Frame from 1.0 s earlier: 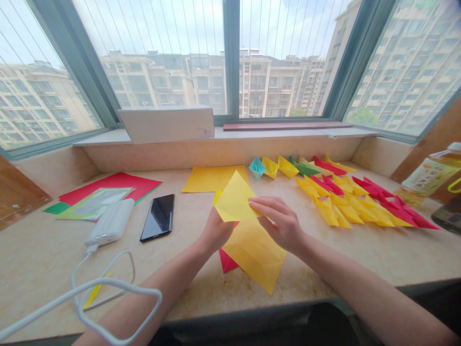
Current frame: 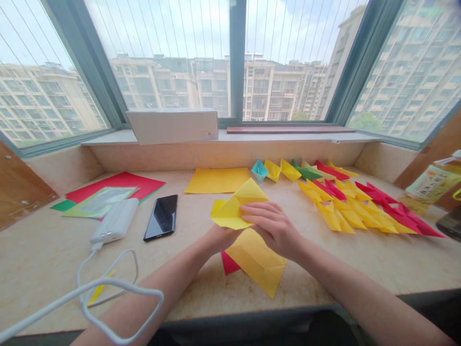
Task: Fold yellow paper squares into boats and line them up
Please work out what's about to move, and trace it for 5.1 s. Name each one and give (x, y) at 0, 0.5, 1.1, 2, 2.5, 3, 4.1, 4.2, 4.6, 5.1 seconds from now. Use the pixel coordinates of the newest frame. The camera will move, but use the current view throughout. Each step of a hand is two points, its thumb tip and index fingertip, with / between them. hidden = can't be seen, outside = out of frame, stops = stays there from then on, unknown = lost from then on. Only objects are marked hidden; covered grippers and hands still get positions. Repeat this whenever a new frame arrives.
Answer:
yellow paper boat: (239, 206) (241, 202) (232, 191) (242, 187) (246, 183) (246, 183) (254, 193) (254, 195) (253, 194) (252, 199)
left hand: (250, 216)/(247, 200) (244, 208)/(252, 200) (228, 192)/(235, 185) (230, 193)/(231, 184) (225, 189)/(229, 191) (221, 188)/(228, 189) (235, 202)/(242, 197) (236, 205)/(242, 200) (233, 203)/(238, 197) (233, 203)/(242, 209)
right hand: (253, 226)/(240, 220) (255, 231)/(240, 213) (257, 219)/(245, 211) (276, 188)/(273, 187) (284, 182)/(276, 183) (282, 183)/(279, 178) (285, 184)/(281, 179) (283, 187)/(280, 179) (284, 184)/(272, 193) (276, 195)/(269, 197)

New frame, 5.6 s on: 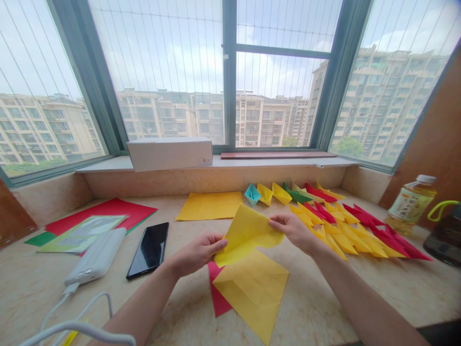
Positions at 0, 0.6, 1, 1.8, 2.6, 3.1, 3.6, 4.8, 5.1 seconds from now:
yellow paper boat: (246, 233) (243, 226) (240, 221) (242, 209) (240, 206) (239, 205) (240, 205) (243, 210) (245, 211)
left hand: (232, 245)/(239, 252) (226, 230)/(222, 222) (222, 226)/(216, 228) (221, 220)/(220, 214) (223, 222)/(215, 206) (223, 223)/(216, 205) (224, 223)/(222, 208) (227, 229)/(228, 216) (226, 230)/(232, 226)
right hand: (269, 222)/(264, 224) (269, 223)/(268, 223) (277, 226)/(265, 217) (273, 214)/(269, 204) (271, 213)/(268, 203) (268, 217)/(267, 202) (271, 214)/(266, 205) (270, 216)/(267, 207) (273, 215)/(273, 209)

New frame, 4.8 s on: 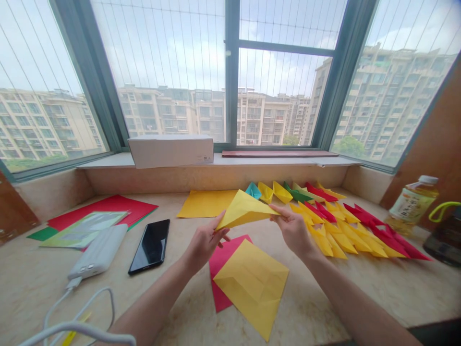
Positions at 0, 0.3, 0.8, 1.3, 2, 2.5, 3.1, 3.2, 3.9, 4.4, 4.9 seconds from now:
yellow paper boat: (244, 209) (246, 209) (236, 215) (232, 212) (241, 218) (241, 222) (245, 221) (246, 222) (254, 236) (247, 246) (249, 243)
left hand: (228, 227)/(229, 214) (227, 227)/(233, 224) (248, 240)/(251, 239) (236, 228)/(242, 240) (246, 236)/(249, 246) (245, 235)/(251, 236) (240, 232)/(240, 217) (239, 234)/(245, 226) (239, 233)/(238, 220) (244, 238)/(234, 212) (239, 234)/(241, 215)
right hand: (271, 215)/(268, 206) (274, 214)/(274, 207) (251, 241)/(242, 233) (257, 233)/(251, 218) (249, 239)/(250, 217) (254, 244)/(250, 222) (257, 243)/(253, 225) (260, 241)/(254, 225) (267, 221)/(267, 212) (258, 227)/(254, 216) (258, 226)/(254, 240)

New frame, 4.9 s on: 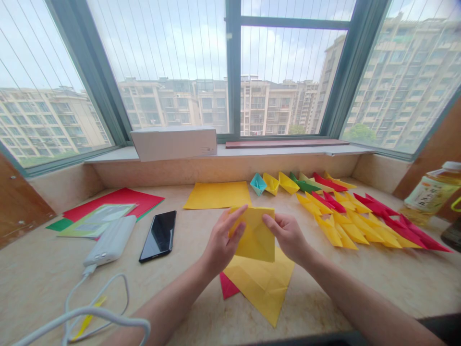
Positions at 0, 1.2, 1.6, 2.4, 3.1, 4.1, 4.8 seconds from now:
yellow paper boat: (254, 233) (245, 216) (247, 219) (245, 222) (249, 229) (251, 221) (250, 233)
left hand: (244, 225)/(245, 205) (251, 228)/(257, 231) (248, 225)/(253, 231) (249, 226)/(243, 221) (254, 240)/(256, 226) (251, 232)/(243, 225) (251, 229)/(250, 230)
right hand: (264, 217)/(259, 230) (256, 226)/(255, 212) (257, 226)/(259, 230) (255, 231)/(259, 234) (255, 234)/(244, 224) (256, 229)/(254, 222) (251, 234)/(249, 220)

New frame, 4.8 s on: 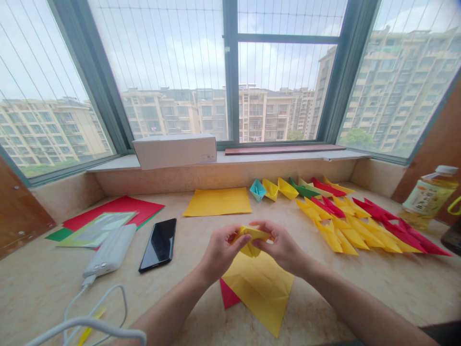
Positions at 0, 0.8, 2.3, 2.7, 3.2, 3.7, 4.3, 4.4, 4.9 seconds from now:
yellow paper boat: (251, 239) (248, 234) (255, 248) (256, 247) (256, 244) (259, 237) (262, 231) (262, 231) (264, 247)
left hand: (251, 236)/(250, 237) (248, 235)/(245, 217) (262, 248)/(258, 241) (257, 247)/(252, 245) (255, 242)/(251, 237) (250, 235)/(244, 226) (251, 238)/(242, 238) (251, 238)/(242, 240) (248, 236)/(257, 231)
right hand: (252, 241)/(249, 227) (260, 238)/(256, 244) (255, 239)/(262, 245) (255, 238)/(264, 243) (260, 232)/(264, 234) (274, 220)/(271, 220) (289, 209)/(283, 213) (290, 208)/(283, 212) (283, 215)/(283, 217)

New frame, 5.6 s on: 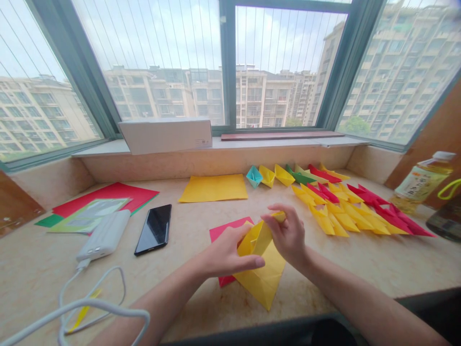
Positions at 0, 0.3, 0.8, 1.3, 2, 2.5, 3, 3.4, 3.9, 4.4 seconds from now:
yellow paper boat: (256, 238) (255, 229) (248, 226) (251, 223) (241, 215) (245, 218) (255, 196) (228, 207) (238, 213) (236, 223)
left hand: (268, 258)/(261, 249) (258, 233)/(259, 238) (253, 228)/(257, 237) (254, 231)/(258, 241) (241, 223)/(244, 233) (243, 228)/(237, 238) (225, 201)/(228, 206) (227, 202)/(235, 202) (240, 211)/(242, 207) (234, 219)/(240, 220)
right hand: (265, 218)/(268, 212) (260, 213)/(261, 202) (258, 211)/(262, 233) (253, 219)/(256, 240) (242, 205)/(243, 225) (250, 208)/(252, 228) (261, 198)/(259, 218) (244, 223)/(230, 201) (242, 211)/(237, 210) (240, 218)/(237, 222)

